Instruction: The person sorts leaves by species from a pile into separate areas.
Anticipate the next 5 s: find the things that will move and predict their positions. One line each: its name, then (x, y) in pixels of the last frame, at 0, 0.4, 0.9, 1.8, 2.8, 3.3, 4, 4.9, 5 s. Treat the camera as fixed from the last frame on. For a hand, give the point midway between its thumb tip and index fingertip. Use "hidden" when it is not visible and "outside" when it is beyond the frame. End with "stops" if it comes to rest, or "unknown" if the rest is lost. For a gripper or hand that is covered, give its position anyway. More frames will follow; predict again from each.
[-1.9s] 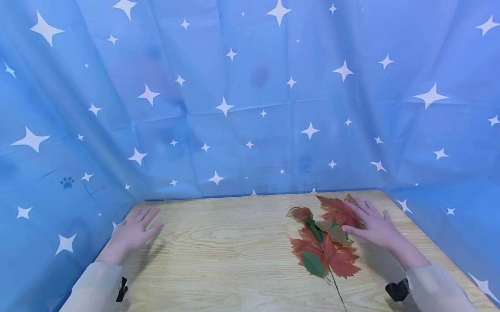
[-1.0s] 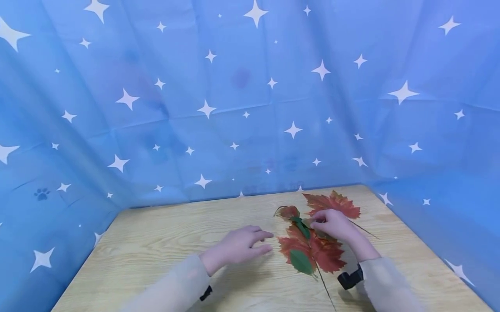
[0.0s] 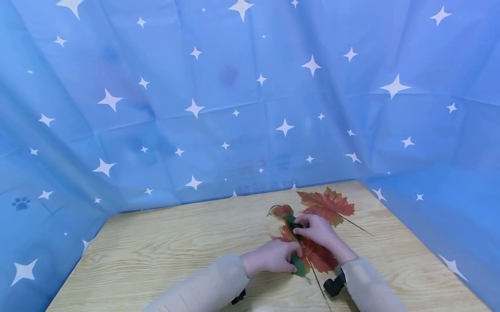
broad green leaf: (299, 265) (296, 269) (295, 272) (275, 274) (227, 247) (202, 240) (165, 234) (160, 235) (159, 235)
left hand: (304, 265) (300, 269) (299, 272) (282, 267) (236, 244) (212, 237) (174, 231) (166, 235) (166, 236)
right hand: (300, 226) (299, 226) (300, 232) (299, 232) (294, 234) stops

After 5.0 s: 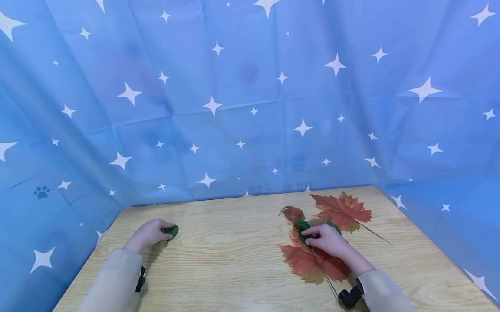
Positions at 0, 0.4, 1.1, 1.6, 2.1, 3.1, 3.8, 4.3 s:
narrow curled green leaf: (303, 231) (303, 231) (301, 228) (282, 211) (252, 207) (204, 215) (190, 227) (188, 230)
right hand: (309, 238) (310, 237) (307, 231) (287, 214) (256, 211) (207, 218) (193, 230) (192, 231)

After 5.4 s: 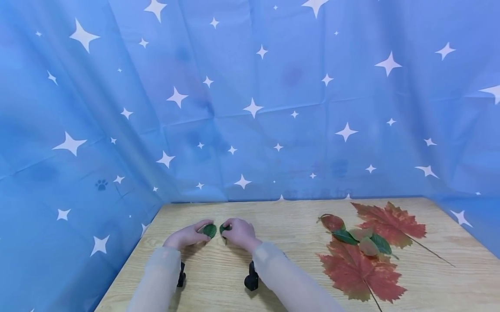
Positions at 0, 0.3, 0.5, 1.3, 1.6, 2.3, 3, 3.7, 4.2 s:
left hand: (217, 230) (218, 229) (217, 228) (240, 206) (277, 211) (346, 226) (357, 236) (357, 241) (357, 240)
right hand: (228, 231) (230, 228) (235, 226) (319, 230) (367, 228) (389, 237) (384, 239) (387, 244) (387, 244)

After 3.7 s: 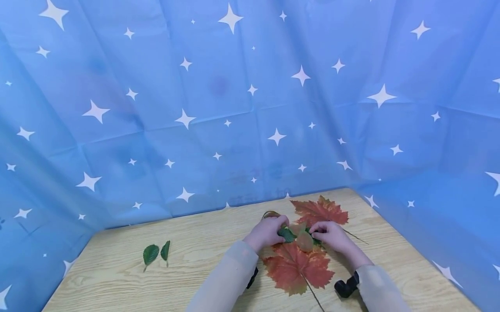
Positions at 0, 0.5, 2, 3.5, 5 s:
oval green leaf: (287, 235) (286, 233) (265, 222) (186, 238) (181, 248)
oval green leaf: (314, 236) (314, 236) (312, 236) (311, 235) (294, 218)
left hand: (294, 235) (293, 234) (274, 222) (197, 234) (192, 247)
right hand: (317, 234) (318, 234) (317, 234) (316, 234) (300, 217)

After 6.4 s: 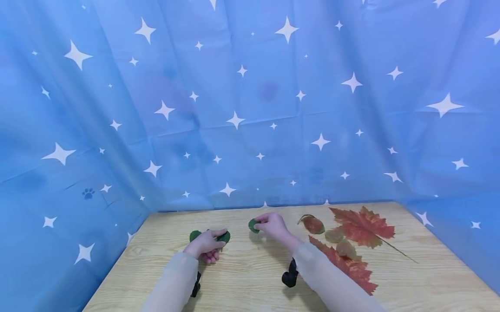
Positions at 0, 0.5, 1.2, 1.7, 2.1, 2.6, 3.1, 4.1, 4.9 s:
oval green leaf: (255, 225) (243, 237) stops
left hand: (232, 237) (232, 236) (232, 236) (234, 233) (254, 225) (304, 225) (330, 231) (339, 239) (335, 232)
right hand: (260, 224) (247, 233) (243, 237) (251, 228) (288, 226) (348, 233) (351, 243) (349, 259) (352, 248)

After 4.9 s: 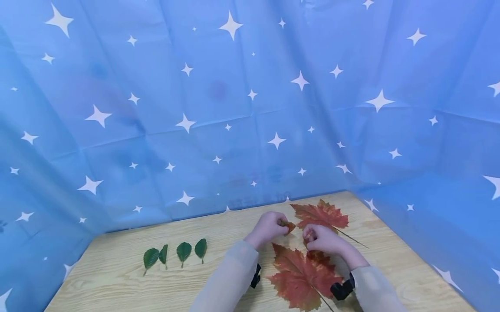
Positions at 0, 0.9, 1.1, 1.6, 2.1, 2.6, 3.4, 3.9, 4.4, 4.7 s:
small red and tan leaf: (288, 227) (279, 227) (280, 228) (277, 230) (269, 231) (261, 240) (214, 258) (160, 281) (134, 297) (133, 297)
left hand: (295, 230) (284, 228) (283, 228) (285, 222) (278, 221) (270, 232) (226, 252) (173, 273) (147, 287) (146, 291)
right hand: (311, 243) (310, 233) stops

